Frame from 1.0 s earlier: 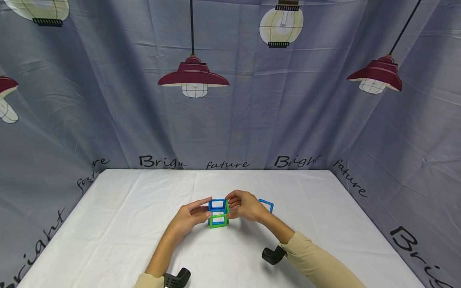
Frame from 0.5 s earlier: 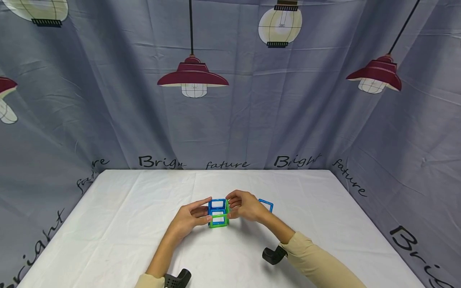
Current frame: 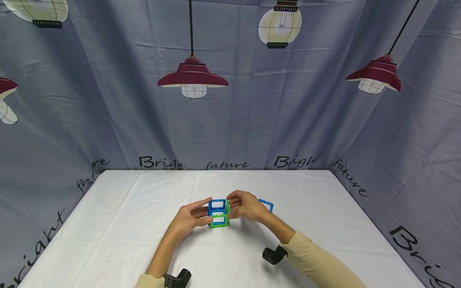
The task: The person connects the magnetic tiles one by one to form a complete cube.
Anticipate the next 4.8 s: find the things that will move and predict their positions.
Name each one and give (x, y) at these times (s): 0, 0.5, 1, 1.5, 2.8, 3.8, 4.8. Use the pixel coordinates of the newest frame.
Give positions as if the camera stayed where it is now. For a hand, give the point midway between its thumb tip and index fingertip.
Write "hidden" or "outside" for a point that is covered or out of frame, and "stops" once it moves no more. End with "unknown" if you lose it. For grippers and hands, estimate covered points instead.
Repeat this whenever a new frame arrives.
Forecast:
blue square magnetic tile: (266, 206) (266, 206) (266, 206) hidden (264, 207) (245, 202) (220, 206)
right hand: (232, 209) (233, 209) (233, 209) (245, 204) (272, 209) (253, 204) (226, 208)

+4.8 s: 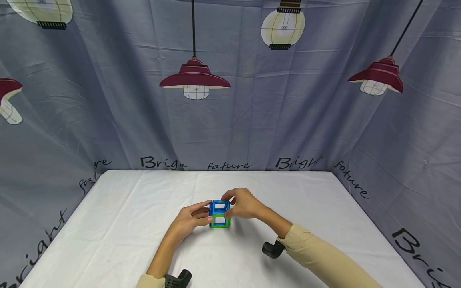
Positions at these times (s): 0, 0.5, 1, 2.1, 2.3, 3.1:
blue and green magnetic tile cube: (220, 215) (220, 215) (220, 215) (220, 214) (220, 214) (226, 208)
left hand: (218, 210) (218, 210) (218, 211) (214, 209) (215, 209) (224, 201)
right hand: (228, 209) (228, 210) (226, 209) (234, 206) (234, 209) (240, 203)

